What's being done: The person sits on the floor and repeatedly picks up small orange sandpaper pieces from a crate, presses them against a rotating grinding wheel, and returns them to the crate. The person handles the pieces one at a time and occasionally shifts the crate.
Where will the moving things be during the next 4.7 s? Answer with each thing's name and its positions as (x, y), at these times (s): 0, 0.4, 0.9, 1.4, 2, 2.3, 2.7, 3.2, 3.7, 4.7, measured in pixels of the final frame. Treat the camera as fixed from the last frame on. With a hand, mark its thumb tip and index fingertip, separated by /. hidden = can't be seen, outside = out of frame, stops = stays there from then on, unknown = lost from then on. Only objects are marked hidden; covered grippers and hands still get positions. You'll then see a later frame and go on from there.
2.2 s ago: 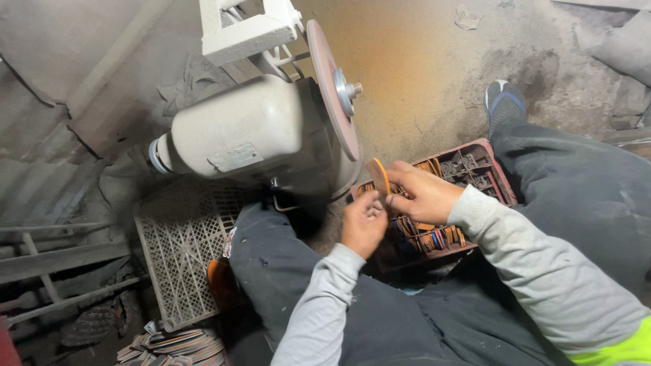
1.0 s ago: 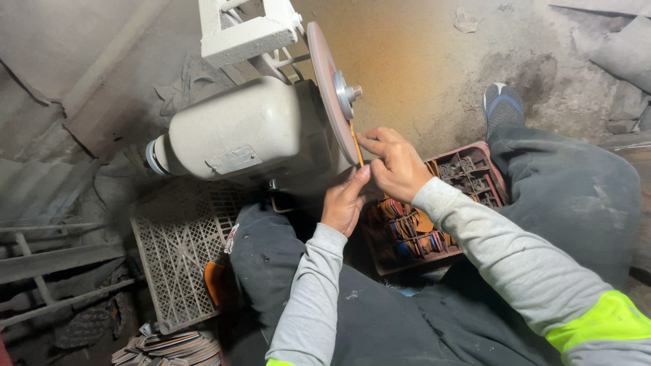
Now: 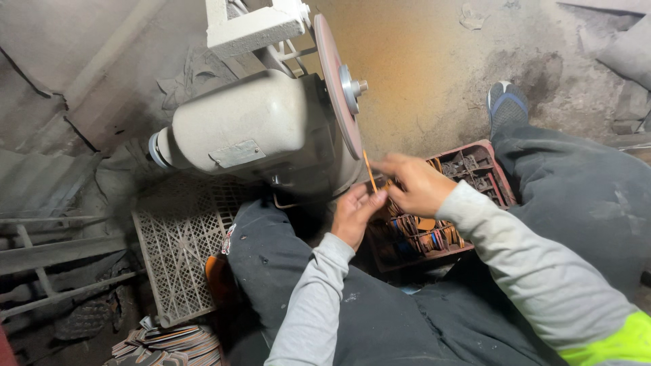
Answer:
curved orange flat piece: (370, 172) (367, 160) (369, 172) (374, 166) (395, 186) (391, 187) hidden hidden hidden hidden
left hand: (382, 194)/(386, 180) (379, 184)/(382, 172) (383, 193)/(387, 183) (385, 187)/(389, 177) (402, 214)/(385, 208) (391, 200)/(383, 199) (400, 218)/(389, 202) (390, 215)/(381, 202) (373, 208)/(365, 198) (390, 209)/(383, 195)
right hand: (389, 187)/(371, 161) (388, 178)/(370, 154) (393, 183)/(370, 165) (393, 176)/(378, 159) (396, 170)/(397, 170) (400, 167)/(406, 174) (416, 193)/(416, 184) (425, 210)/(412, 184) (379, 211)/(383, 202) (472, 185)/(477, 184)

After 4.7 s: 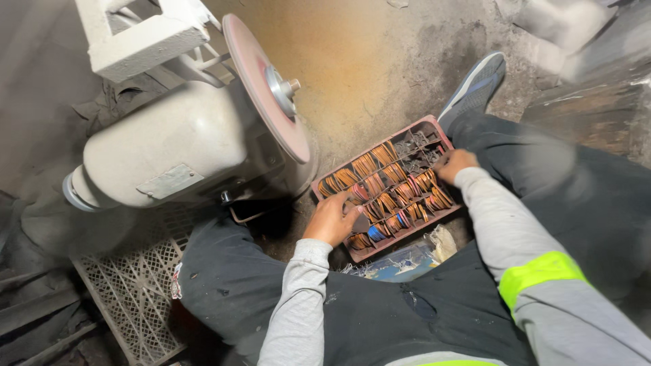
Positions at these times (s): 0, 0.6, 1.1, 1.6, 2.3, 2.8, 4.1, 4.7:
stack of orange-brown pieces: hidden hidden hidden hidden (361, 214) (351, 204) (376, 184) (369, 184)
left hand: (361, 208)/(351, 194) (363, 207)/(352, 195) (367, 214)/(357, 199) (377, 216)/(365, 190) (354, 194)/(339, 176) (325, 184)/(330, 181) (352, 186)/(350, 180) (363, 196)/(359, 188)
right hand: (437, 164)/(441, 162) (426, 215)/(447, 183) (422, 195)/(442, 186) (431, 174)/(442, 171) (359, 208)/(366, 191) (350, 216)/(365, 197) (379, 197)/(379, 181) (377, 186)/(381, 180)

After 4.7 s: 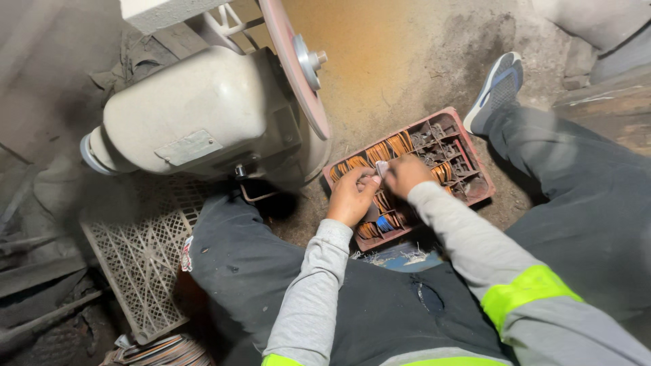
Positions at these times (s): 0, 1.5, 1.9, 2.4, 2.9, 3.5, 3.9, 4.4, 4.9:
stack of red-orange pieces: hidden (422, 195) (388, 199) (382, 167) (388, 171) (394, 183) stops
left hand: (376, 180)/(372, 173) (424, 211)/(412, 164) (380, 174)/(381, 164) (367, 160)/(353, 150) (381, 172)/(375, 163) (383, 175)/(378, 168) (386, 178)/(380, 171) (389, 180)/(382, 172) (390, 186)/(383, 175)
right hand: (389, 175)/(393, 170) (427, 195)/(440, 182) (382, 191)/(392, 179) (387, 192)/(405, 176) (401, 183)/(393, 167) (453, 200)/(464, 190) (442, 200)/(456, 193) (438, 200)/(455, 196) (443, 202)/(457, 193)

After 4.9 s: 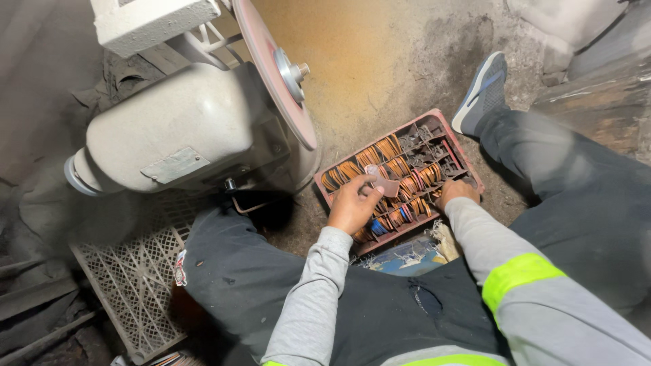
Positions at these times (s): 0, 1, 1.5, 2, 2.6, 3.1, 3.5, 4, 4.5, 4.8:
stack of orange pieces: hidden (353, 189) (362, 173) (373, 176) (375, 178) (387, 194) stops
curved orange flat piece: hidden hidden hidden hidden hidden (341, 159) (319, 137) (339, 169) (313, 129) (319, 146)
left hand: (381, 190)/(373, 180) (347, 180)/(345, 166) (348, 176)/(334, 160) (350, 180)/(343, 169) (353, 184)/(346, 174) (357, 190)/(338, 167) (337, 165)/(336, 149) (353, 193)/(335, 173) (327, 157)/(327, 143) (338, 175)/(336, 157)
right hand: (435, 202)/(449, 192) (356, 207)/(368, 191) (367, 197)/(384, 183) (390, 192)/(384, 184) (383, 198)/(384, 182) (347, 173)/(340, 140) (337, 149)/(316, 121) (360, 170)/(334, 154) (334, 141)/(313, 114) (339, 158)/(318, 136)

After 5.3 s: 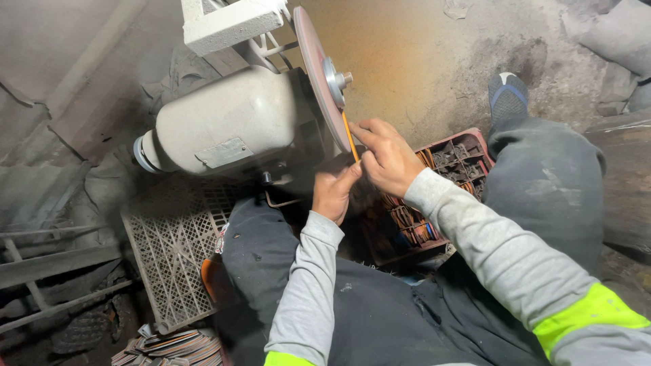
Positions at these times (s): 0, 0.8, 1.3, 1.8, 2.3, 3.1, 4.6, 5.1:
curved orange flat piece: (350, 137) (383, 165) (363, 151) (348, 138) (366, 157) (372, 161) (351, 134) (367, 170)
left hand: (360, 167)/(358, 169) (379, 196)/(358, 187) (373, 175)/(376, 164) (357, 161)/(359, 152) (376, 180)/(377, 172) (376, 183)/(373, 172) (357, 163)/(366, 152) (362, 188)/(355, 175)
right hand: (370, 153)/(352, 123) (392, 179)/(389, 161) (379, 145)/(365, 138) (371, 151)/(348, 125) (388, 167)/(367, 148) (392, 168)/(370, 150) (369, 157)/(352, 128) (395, 172)/(381, 168)

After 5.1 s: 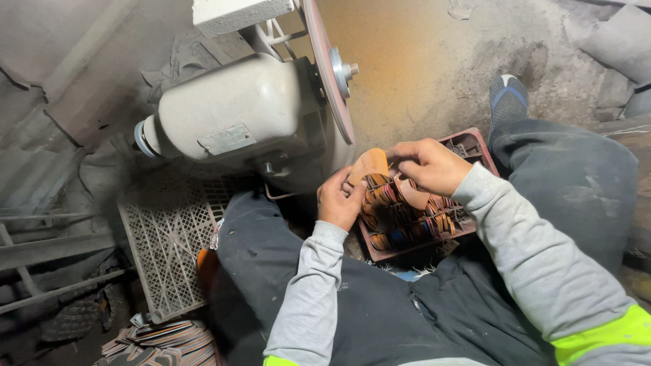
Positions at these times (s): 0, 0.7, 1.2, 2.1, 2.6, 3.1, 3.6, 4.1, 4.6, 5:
curved orange flat piece: (368, 166) (379, 147) (379, 154) (356, 147) (338, 191) (326, 223) (319, 229) (362, 180) (354, 202) (374, 190)
left hand: (364, 184)/(357, 170) (390, 190)/(375, 164) (388, 187)/(367, 159) (363, 174)/(371, 171) (363, 229)/(362, 228) (325, 228)/(320, 228) (334, 230)/(321, 225) (368, 188)/(357, 186) (348, 197)/(356, 190) (355, 188)/(357, 182)
right hand: (399, 168)/(385, 164) (388, 149)/(398, 146) (383, 163)/(390, 156) (377, 170)/(359, 144) (464, 155)/(459, 157) (407, 167)/(411, 161) (398, 192)/(406, 193) (378, 198)/(382, 194) (373, 201)/(366, 201) (376, 196)/(383, 190)

